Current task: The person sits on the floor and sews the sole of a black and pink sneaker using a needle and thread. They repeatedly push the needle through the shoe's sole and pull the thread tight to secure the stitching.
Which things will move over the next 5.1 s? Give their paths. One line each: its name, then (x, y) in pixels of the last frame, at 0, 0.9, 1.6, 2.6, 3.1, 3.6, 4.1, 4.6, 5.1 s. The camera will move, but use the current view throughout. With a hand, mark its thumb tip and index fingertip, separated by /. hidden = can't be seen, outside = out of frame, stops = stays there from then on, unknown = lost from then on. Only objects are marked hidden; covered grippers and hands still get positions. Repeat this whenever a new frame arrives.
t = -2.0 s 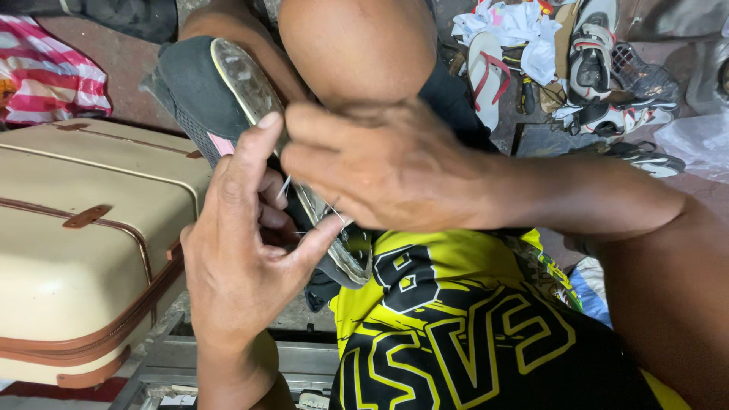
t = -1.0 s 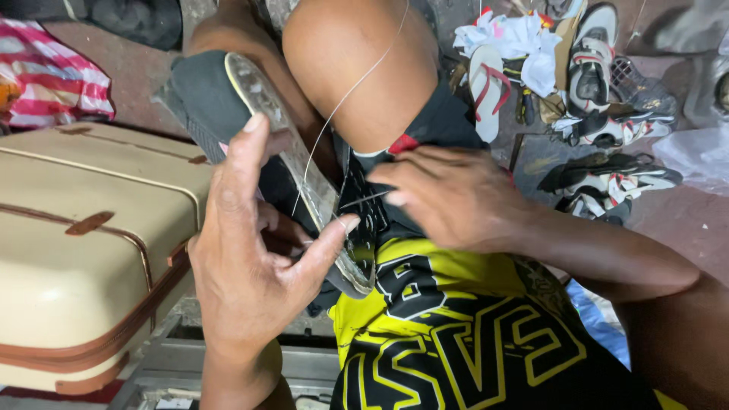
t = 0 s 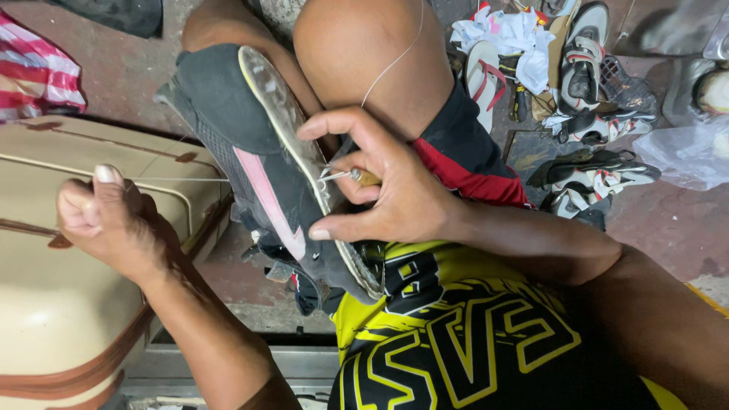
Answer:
black sneaker with pink swoosh and worn sole: (273, 177) (283, 182) (280, 175) (283, 170) (282, 177) (272, 160) (270, 195) (237, 248) (239, 261)
sewing awl with wooden handle: (358, 175) (381, 171) (377, 77) (384, 64) (298, 51) outside (352, 174) (297, 237) (298, 264)
white sewing thread: (322, 179) (388, 116) (334, 171) (343, 157) (319, 150) (297, 127) (318, 112) (321, 159) (324, 198)
left hand: (116, 172)/(109, 216) (258, 186)/(239, 215) (289, 206)/(288, 184) (308, 199)/(294, 182) (302, 190)/(290, 171) (292, 187)/(281, 170) (297, 223)/(253, 162) (259, 299)/(219, 216) (250, 292)/(215, 231)
right hand: (321, 241)/(303, 141) (363, 200)/(363, 170) (366, 85)/(376, 126) (355, 76)/(378, 110) (260, 61)/(305, 100) outside/(273, 43) (338, 179)/(321, 154) (313, 248)/(292, 218) (305, 273)/(268, 237)

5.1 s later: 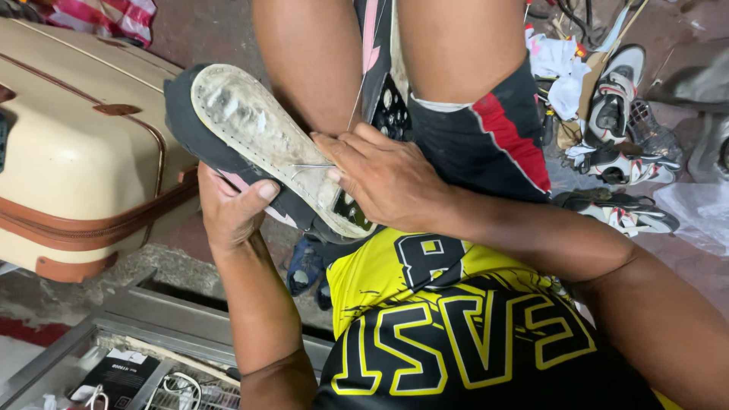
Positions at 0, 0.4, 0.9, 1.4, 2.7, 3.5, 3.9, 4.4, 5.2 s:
black sneaker with pink swoosh and worn sole: (268, 157) (291, 157) (292, 154) (290, 154) (304, 150) (306, 142) (315, 123) (316, 134) (303, 153)
sewing awl with wooden handle: (328, 166) (405, 126) (352, 167) (347, 166) hidden hidden hidden (377, 141) hidden
left hand: (272, 186)/(252, 125) (306, 190)/(288, 136) (309, 197)/(298, 158) (297, 195)/(295, 164) (323, 184)/(322, 148) (323, 182)/(321, 153) (252, 132)/(252, 134) (290, 166)/(293, 157) (295, 168)/(302, 178)
right hand: (332, 179)/(308, 127) (418, 143)/(403, 122) (381, 175)/(348, 158) (384, 173)/(344, 154) (382, 163)/(360, 150) (376, 169)/(351, 142) (389, 159)/(374, 142) (395, 148)/(377, 139) (404, 180)/(364, 145)

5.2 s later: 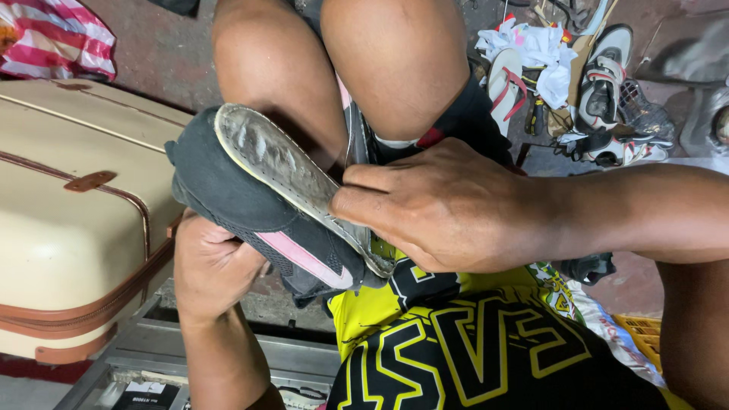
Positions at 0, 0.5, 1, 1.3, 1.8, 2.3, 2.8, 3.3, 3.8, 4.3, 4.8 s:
black sneaker with pink swoosh and worn sole: (279, 205) (271, 203) (280, 195) (290, 187) (293, 181) (291, 179) (290, 175) (295, 173) (297, 174) (296, 176) (301, 169)
sewing awl with wooden handle: hidden hidden hidden (334, 190) (338, 182) (342, 186) (327, 186) (356, 179) (344, 173) (340, 169) (372, 169)
white sewing thread: (349, 142) (349, 142) (349, 142) hidden hidden hidden hidden hidden hidden hidden (357, 171)
left hand: (273, 223)/(281, 232) (279, 223)/(282, 219) (273, 219)/(277, 219) (271, 205)/(276, 217) (225, 205)/(173, 163) (333, 198)/(308, 162) (332, 193)/(297, 135) (339, 197)/(304, 139) (337, 196)/(303, 136) (338, 196)/(314, 148) (353, 198)/(330, 157)
right hand: (385, 238)/(339, 209) (382, 239)/(340, 212) (360, 218)/(353, 198) (339, 208)/(386, 179) (381, 193)/(366, 172) (360, 193)/(344, 191) (340, 201)/(368, 174) (372, 187)/(386, 201) (393, 180)/(361, 141) (363, 183)/(400, 150) (388, 206)/(400, 164)

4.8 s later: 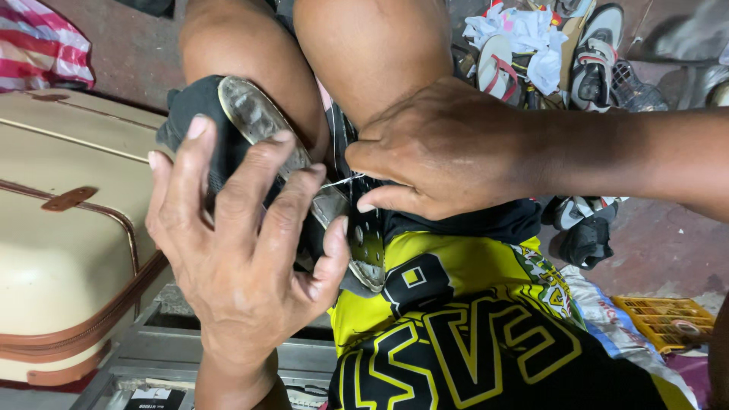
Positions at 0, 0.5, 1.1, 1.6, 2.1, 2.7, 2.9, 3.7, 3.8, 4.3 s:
sewing awl with wooden handle: (355, 177) (373, 166) (394, 152) (390, 151) (385, 151) stops
white sewing thread: (339, 181) (328, 188) (337, 176) (345, 173) (348, 170) (347, 172) (349, 169) (335, 181) (333, 179) (339, 176)
left hand: (335, 210)/(308, 170) (318, 188)/(308, 183) (300, 195)/(291, 173) (322, 192)/(312, 180) (327, 189)/(316, 177) (318, 187)/(309, 175) (326, 190)/(315, 174) (310, 181)/(303, 180) (305, 181)/(302, 175) (337, 187)/(319, 183)
right hand: (374, 213)/(384, 170) (345, 189)/(342, 175) (341, 185)/(343, 180) (359, 182)/(354, 178) (358, 182)/(355, 179) (363, 181)/(362, 178) (362, 181)/(361, 178) (362, 182)/(367, 179) (362, 181)/(368, 177) (355, 182)/(367, 177)

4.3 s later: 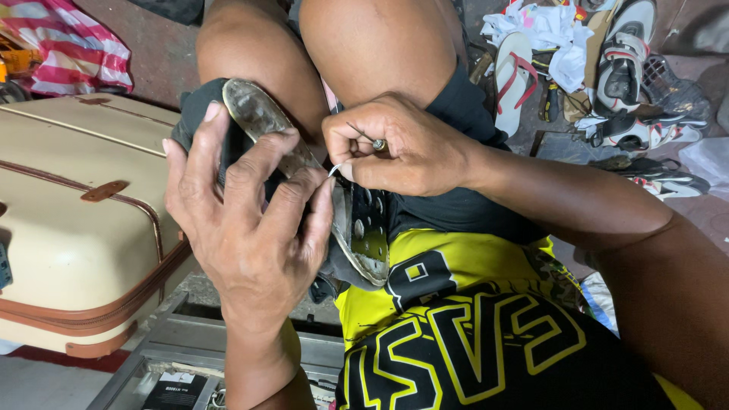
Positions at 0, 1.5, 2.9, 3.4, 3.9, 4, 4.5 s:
black sneaker with pink swoosh and worn sole: (287, 182) (284, 176) (280, 186) (272, 187) (275, 176) (279, 184) (288, 185)
sewing awl with wooden handle: (378, 145) (410, 185) hidden hidden (348, 221) (410, 196) (382, 187)
white sewing thread: (335, 170) (343, 209) (361, 128) (334, 125) (343, 132) (339, 146) (344, 165)
left hand: (331, 179)/(313, 175) (343, 225)/(300, 165) (387, 257)/(261, 146) (383, 250)/(248, 147) (344, 258)/(245, 183) (242, 228)/(184, 194) (246, 187)/(243, 201)
right hand: (350, 175)/(362, 171) (366, 221)/(364, 219) (486, 96)/(481, 90) (401, 237)/(366, 218) (372, 229)/(332, 169) (393, 213)/(359, 143) (348, 248)/(327, 150)

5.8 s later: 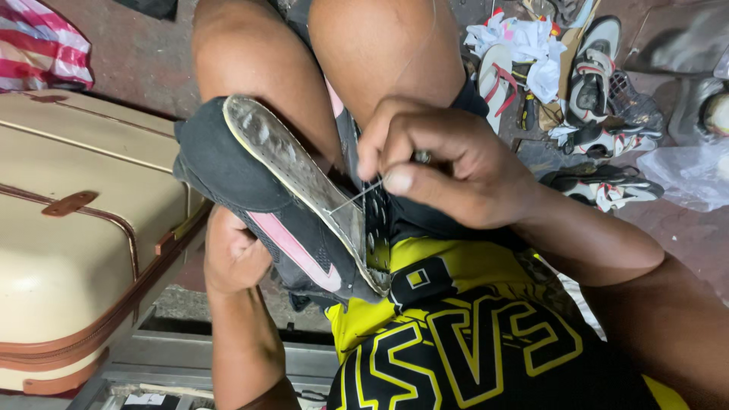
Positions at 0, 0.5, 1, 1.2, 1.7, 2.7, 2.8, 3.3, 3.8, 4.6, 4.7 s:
black sneaker with pink swoosh and worn sole: (287, 203) (288, 195) (288, 205) (287, 194) (272, 213) (267, 190) (265, 186) (263, 185) (275, 209) (279, 193) (279, 189)
sewing awl with wooden handle: (419, 156) (360, 118) (298, 92) (314, 56) (304, 145) (305, 181) (304, 180) (300, 174) (300, 198) hidden hidden
white sewing thread: (353, 198) (375, 67) (352, 66) (351, 34) (335, 66) (311, 107) stops
left hand: (283, 221)/(285, 205) (309, 209)/(299, 184) (305, 215)/(283, 177) (298, 188)/(287, 184) (282, 222)/(255, 174) (287, 232)/(263, 184) (286, 232)/(264, 183) (273, 237)/(256, 184) (277, 220)/(250, 176) (293, 215)/(287, 178) (295, 214)/(286, 177)
right hand: (389, 177)/(406, 187) (344, 133)/(362, 166) (258, 103)/(304, 136) (272, 68)/(301, 104) (285, 144)/(284, 166) (347, 185)/(313, 174) (347, 183)/(312, 173) (362, 184)/(304, 165) (373, 205)/(305, 191) (326, 187)/(302, 178) (328, 184)/(299, 174)

